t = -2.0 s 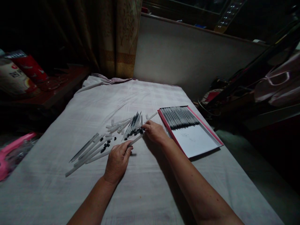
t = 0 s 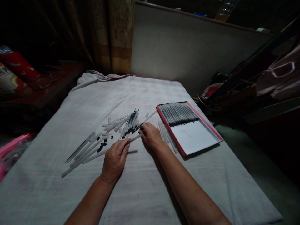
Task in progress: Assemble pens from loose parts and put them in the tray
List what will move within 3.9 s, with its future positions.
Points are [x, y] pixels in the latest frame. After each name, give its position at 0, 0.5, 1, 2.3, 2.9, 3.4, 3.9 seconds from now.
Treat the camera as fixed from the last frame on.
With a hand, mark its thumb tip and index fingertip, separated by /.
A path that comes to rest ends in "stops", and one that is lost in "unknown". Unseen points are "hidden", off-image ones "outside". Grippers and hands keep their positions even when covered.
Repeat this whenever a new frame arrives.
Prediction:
translucent pen barrel: [133, 139] [136, 141] [138, 142] stops
small black end plug: [141, 131] [147, 137] [148, 139] stops
left hand: [128, 146]/[131, 140] [131, 148]/[134, 140] [132, 149]/[136, 141] [134, 149]/[136, 143] stops
right hand: [140, 131]/[140, 130] [146, 140]/[145, 137] [149, 140]/[145, 138] [149, 141]/[148, 142] stops

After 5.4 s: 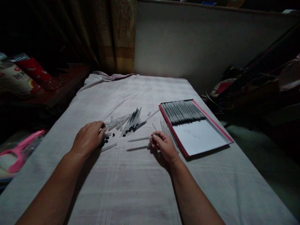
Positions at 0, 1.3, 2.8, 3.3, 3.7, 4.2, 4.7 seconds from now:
translucent pen barrel: [140, 139] [139, 137] [142, 138] [141, 140] [141, 144] [140, 141] [195, 106]
clear pen cap: [105, 129] [120, 138] [128, 143] [130, 145] [132, 147] [129, 145] hidden
left hand: [106, 128]/[106, 128] [125, 139]/[122, 137] [130, 145]/[132, 142] [131, 146]/[133, 144] [133, 148]/[134, 146] [132, 146]/[132, 143] [127, 139]/[126, 135]
right hand: [151, 135]/[152, 136] [153, 138]/[152, 136] [157, 133]/[155, 135] [155, 135]/[154, 137] [149, 143]/[149, 145] [149, 141]/[145, 144] [198, 110]/[197, 109]

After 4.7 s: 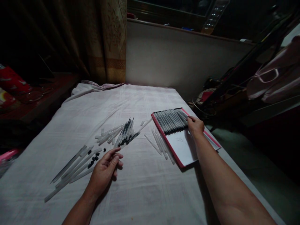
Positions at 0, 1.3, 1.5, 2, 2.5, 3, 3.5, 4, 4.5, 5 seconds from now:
translucent pen barrel: hidden hidden hidden [147, 148] [139, 135] [125, 151] [121, 154] [117, 148] [124, 156] [119, 156]
black ink refill: hidden hidden hidden hidden hidden hidden [132, 141] [135, 138] [143, 141] [123, 154]
left hand: [120, 155]/[119, 150] [102, 151]/[107, 159] [101, 150]/[106, 158] [105, 151]/[110, 158] [116, 157]/[114, 147] [121, 159]/[125, 153] [128, 162]/[125, 163] [116, 161]/[117, 150] [120, 164]/[124, 154] [116, 163]/[119, 156]
right hand: [188, 118]/[186, 117] [131, 138]/[129, 136] [129, 139]/[126, 138] [130, 141]/[127, 138] [138, 134]/[138, 132] [130, 142]/[128, 143] [134, 142]/[133, 141] [140, 140]/[138, 139] [144, 138]/[146, 136] [130, 150]/[126, 145]

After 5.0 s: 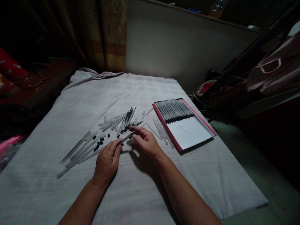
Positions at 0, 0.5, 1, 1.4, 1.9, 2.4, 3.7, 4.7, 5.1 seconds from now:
translucent pen barrel: [122, 141] [123, 140] [127, 142] [129, 142] stops
small black end plug: [131, 137] [134, 136] [141, 135] [138, 138] [138, 141] [137, 139] [138, 142] stops
right hand: [133, 135]/[129, 130] [134, 137]/[133, 136] [140, 135]/[141, 135] [137, 140]/[137, 138] [138, 141]/[137, 145] [138, 141]/[136, 140] [138, 143]/[137, 142] [139, 143]/[137, 142] [138, 142]/[138, 145]

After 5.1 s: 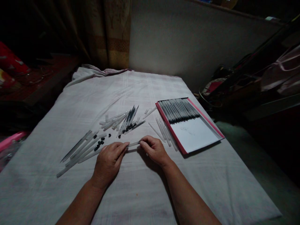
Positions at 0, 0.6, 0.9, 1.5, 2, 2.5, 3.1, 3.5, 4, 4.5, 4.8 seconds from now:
translucent pen barrel: [131, 144] [132, 147] [134, 146] [141, 136] [142, 137] [138, 139] [134, 144] [132, 142] [172, 115] [191, 105] [190, 105]
clear pen cap: hidden hidden hidden hidden [108, 125] [119, 136] [121, 141] [120, 141] hidden hidden hidden
left hand: [126, 150]/[129, 144] [127, 151]/[130, 143] [118, 143]/[120, 137] [107, 134]/[104, 134] [111, 130]/[110, 127] [118, 136]/[116, 135] [124, 141]/[120, 139] [124, 140]/[120, 139] [119, 135]/[118, 131] [122, 138]/[121, 135] [121, 138]/[121, 135]
right hand: [140, 143]/[140, 146] [140, 142]/[139, 144] [143, 138]/[145, 140] [149, 134]/[149, 133] [150, 134]/[151, 134] [149, 137]/[147, 137] [141, 147]/[138, 146] [140, 146]/[137, 149] [176, 118]/[172, 118] [191, 109]/[191, 109] [192, 110]/[191, 109]

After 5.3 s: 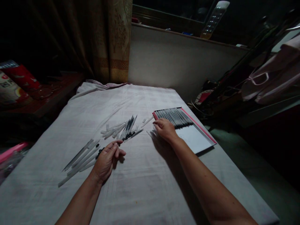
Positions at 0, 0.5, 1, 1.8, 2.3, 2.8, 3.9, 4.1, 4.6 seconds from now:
translucent pen barrel: [153, 140] [150, 141] [128, 148] [115, 145] [121, 139] [125, 143] [126, 147] [127, 147] [120, 142]
black ink refill: hidden hidden [135, 134] [135, 134] [136, 132] [142, 129] [141, 133] [137, 137] hidden
left hand: [120, 143]/[121, 143] [120, 145]/[123, 143] [129, 152]/[129, 144] [119, 147]/[119, 146] [121, 147]/[121, 143] [125, 148]/[123, 145] [126, 150]/[126, 147] [126, 151]/[127, 147] [119, 147]/[119, 143]
right hand: [155, 124]/[152, 124] [147, 135]/[146, 131] [137, 140]/[140, 140] [135, 137]/[134, 135] [138, 135]/[137, 136] [146, 124]/[150, 126] [146, 127]/[148, 129] [139, 131]/[141, 134] [136, 136]/[133, 135]

